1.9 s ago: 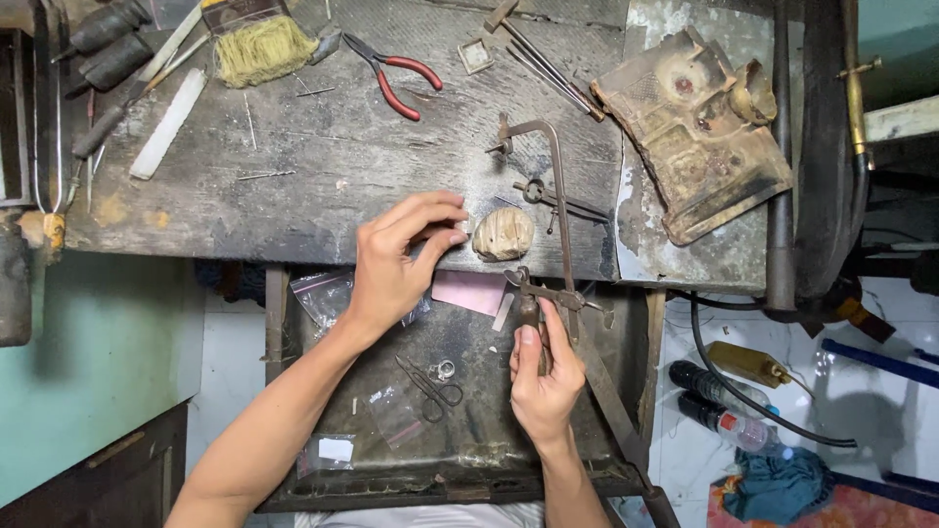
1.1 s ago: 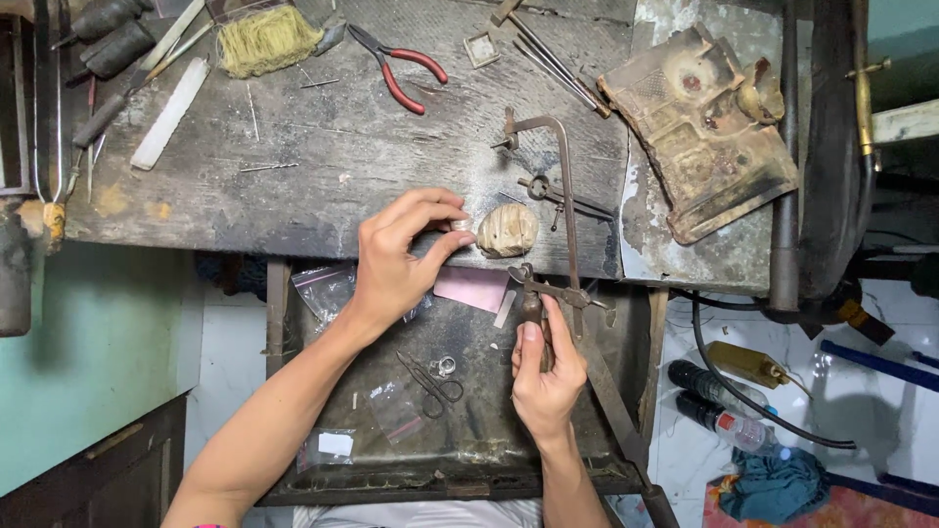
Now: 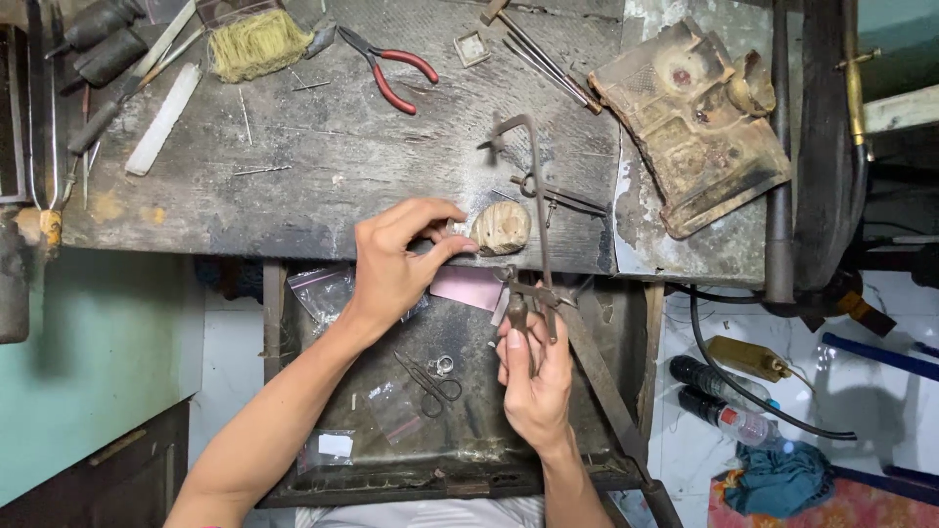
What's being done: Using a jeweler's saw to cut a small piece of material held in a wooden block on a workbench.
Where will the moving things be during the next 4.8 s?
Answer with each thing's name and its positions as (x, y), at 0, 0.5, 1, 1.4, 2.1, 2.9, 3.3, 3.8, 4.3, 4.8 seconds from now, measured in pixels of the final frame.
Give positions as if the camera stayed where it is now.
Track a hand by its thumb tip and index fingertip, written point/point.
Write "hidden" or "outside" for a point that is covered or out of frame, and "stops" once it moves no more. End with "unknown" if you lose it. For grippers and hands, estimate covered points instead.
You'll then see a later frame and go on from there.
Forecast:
jeweler's saw: (543, 232) (530, 231) (536, 233) (535, 233) (527, 232) (524, 236) (525, 236) (524, 252) (528, 238) (529, 253)
small silver ring: (458, 229) (465, 237) (456, 225) (458, 220) (476, 222) stops
left hand: (476, 242)/(465, 223) (470, 244)/(469, 229) (472, 243)/(461, 221) (462, 225)/(468, 214) (476, 234)/(472, 226) (469, 235)/(474, 230) (467, 245)/(472, 233) stops
right hand: (513, 337)/(517, 314) (496, 336)/(513, 299) (502, 336)/(513, 302) (501, 336)/(512, 304) (497, 335)/(510, 303) (494, 335)/(502, 301) (491, 334)/(498, 301) (489, 352)/(496, 319) (489, 342)/(495, 304) (492, 354)/(497, 318)

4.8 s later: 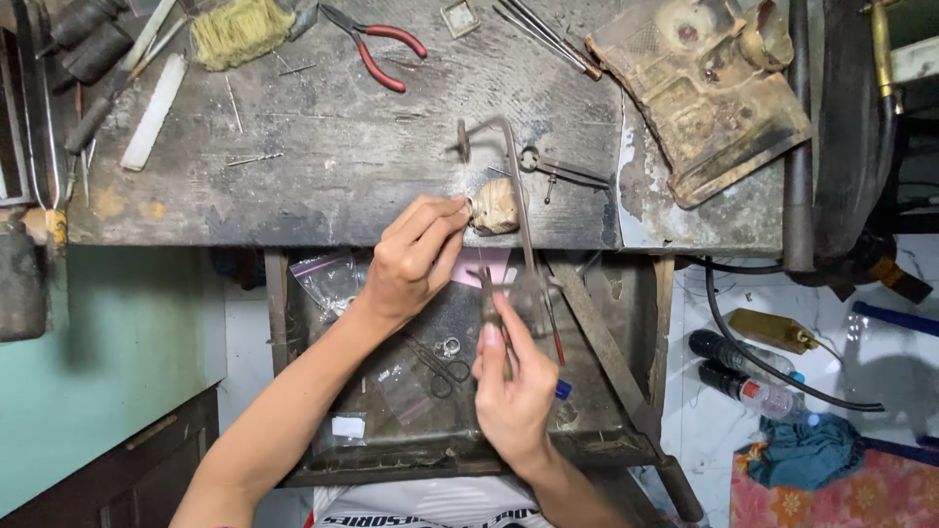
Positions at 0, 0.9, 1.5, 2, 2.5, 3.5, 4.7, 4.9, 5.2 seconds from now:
jeweler's saw: (525, 232) (524, 251) (522, 252) (583, 237) (566, 212) (574, 210) (575, 212) (536, 219) (520, 218)
left hand: (464, 227)/(467, 216) (461, 227)/(465, 218) (463, 226)/(466, 217) (462, 228)/(464, 217) (465, 217)/(465, 215) (469, 218)/(460, 215) (464, 217)/(460, 195) (468, 218)/(464, 202) (462, 219)/(462, 217)
right hand: (491, 335)/(495, 299) (485, 353)/(494, 315) (485, 356)/(494, 318) (515, 356)/(535, 319) (533, 311)/(545, 282) (542, 305)/(545, 280) (536, 318)/(562, 282) (512, 329)/(518, 300) (495, 319)/(502, 284)

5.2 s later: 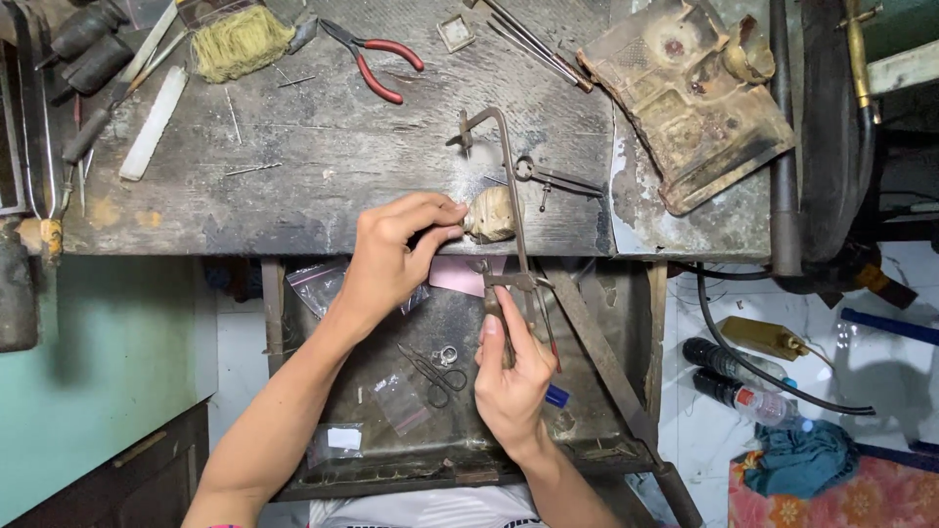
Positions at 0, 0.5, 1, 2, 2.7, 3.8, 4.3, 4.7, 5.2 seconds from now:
jeweler's saw: (516, 224) (509, 222) (514, 252) (516, 250) (516, 244) (510, 207) (513, 210) (513, 215) (518, 247)
right hand: (493, 324)/(499, 290) (483, 323)/(489, 288) (490, 355)/(496, 317) (493, 353)/(496, 315) (489, 342)/(493, 304) (483, 316)/(489, 277) (487, 319)/(494, 278) (484, 325)/(491, 282) (483, 350)/(494, 312)

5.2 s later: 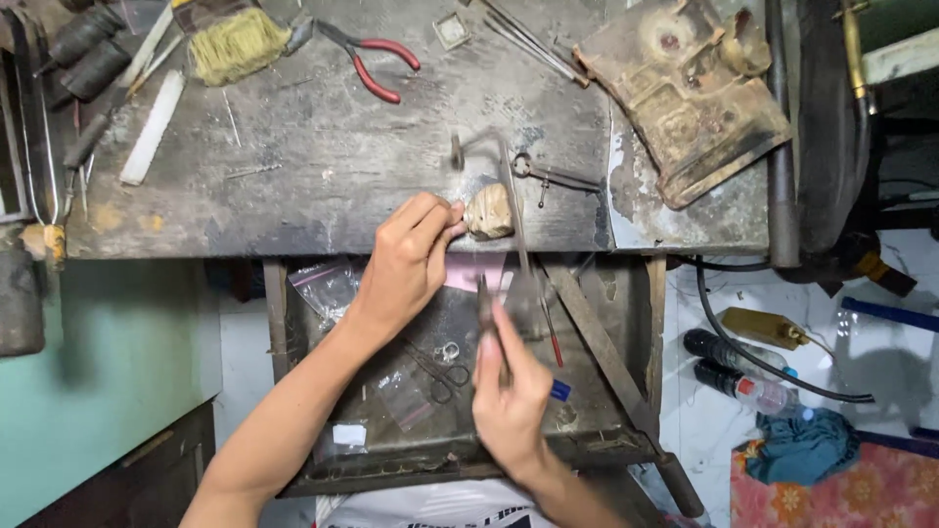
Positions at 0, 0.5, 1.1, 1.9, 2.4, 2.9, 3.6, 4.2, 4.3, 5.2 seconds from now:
jeweler's saw: (519, 243) (512, 243) (511, 251) (515, 245) (514, 249) (597, 213) (558, 213) stops
small silver ring: (464, 216) (463, 215) (462, 215) (463, 215) (463, 216) (459, 211) (446, 204) (448, 208) (448, 207) (435, 209)
left hand: (458, 219)/(451, 233) (455, 218)/(448, 235) (455, 219)/(450, 234) (457, 219)/(448, 237) (458, 220)/(447, 238) (450, 215)/(459, 188) (447, 220)/(445, 192) (449, 220)/(449, 196) (450, 220)/(450, 193) (427, 235)/(450, 207)
right hand: (486, 346)/(496, 308) (475, 349)/(486, 310) (468, 353)/(479, 318) (475, 348)/(486, 310) (475, 348)/(485, 313) (534, 320)/(549, 286) (523, 304)/(532, 280) stops

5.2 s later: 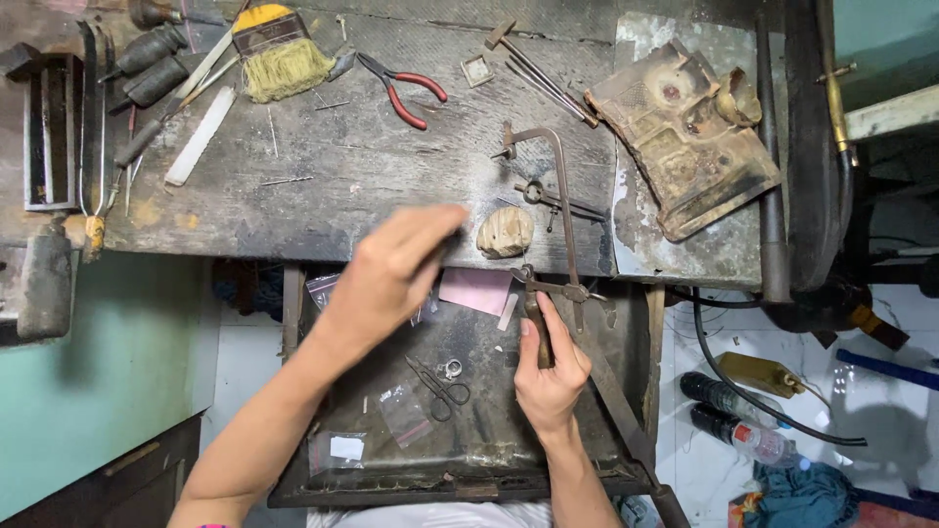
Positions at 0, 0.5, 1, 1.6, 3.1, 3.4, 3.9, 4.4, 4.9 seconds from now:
jeweler's saw: (568, 238) (567, 243) (509, 248) (476, 258) (578, 243) (599, 242) (575, 258) (528, 256) (523, 252)
small silver ring: (453, 224) (447, 225) (447, 225) (447, 225) (477, 225) (477, 225) stops
white wax candle stick: (200, 136) (197, 126) (436, 276) (370, 238) (212, 150) stops
left hand: (445, 247)/(469, 221) (192, 153)/(173, 129) (423, 297)/(436, 286) (364, 237)/(378, 246) (481, 237)/(478, 205) (483, 236)/(480, 213) (472, 242)/(474, 229) (472, 237)/(476, 232) (470, 237)/(472, 239)
right hand: (530, 320)/(538, 296) (520, 338)/(540, 314) (496, 350)/(510, 326) (486, 356)/(502, 332) (524, 341)/(554, 312) (529, 344)/(572, 312) (517, 355)/(547, 324) (497, 348)/(506, 316) (492, 344)/(498, 313)

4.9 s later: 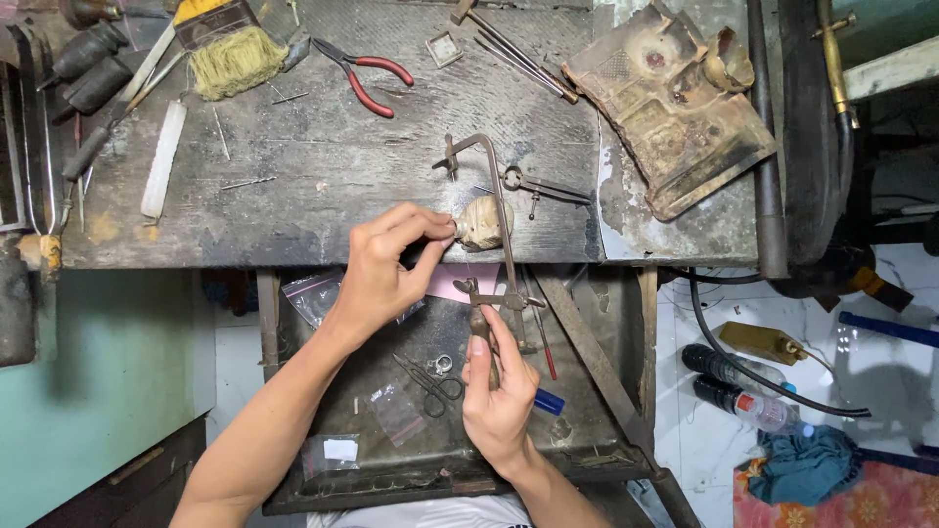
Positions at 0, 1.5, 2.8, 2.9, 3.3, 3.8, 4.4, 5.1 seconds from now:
jeweler's saw: (506, 246) (511, 269) (499, 244) (501, 239) (499, 235) (507, 262) (506, 255) (502, 241)
right hand: (479, 345)/(484, 311) (483, 377)/(489, 334) (482, 346)/(487, 310) (481, 339)/(485, 303) (479, 341)/(482, 303) (484, 368)/(490, 328) (486, 359)/(490, 319) (480, 344)/(485, 306)

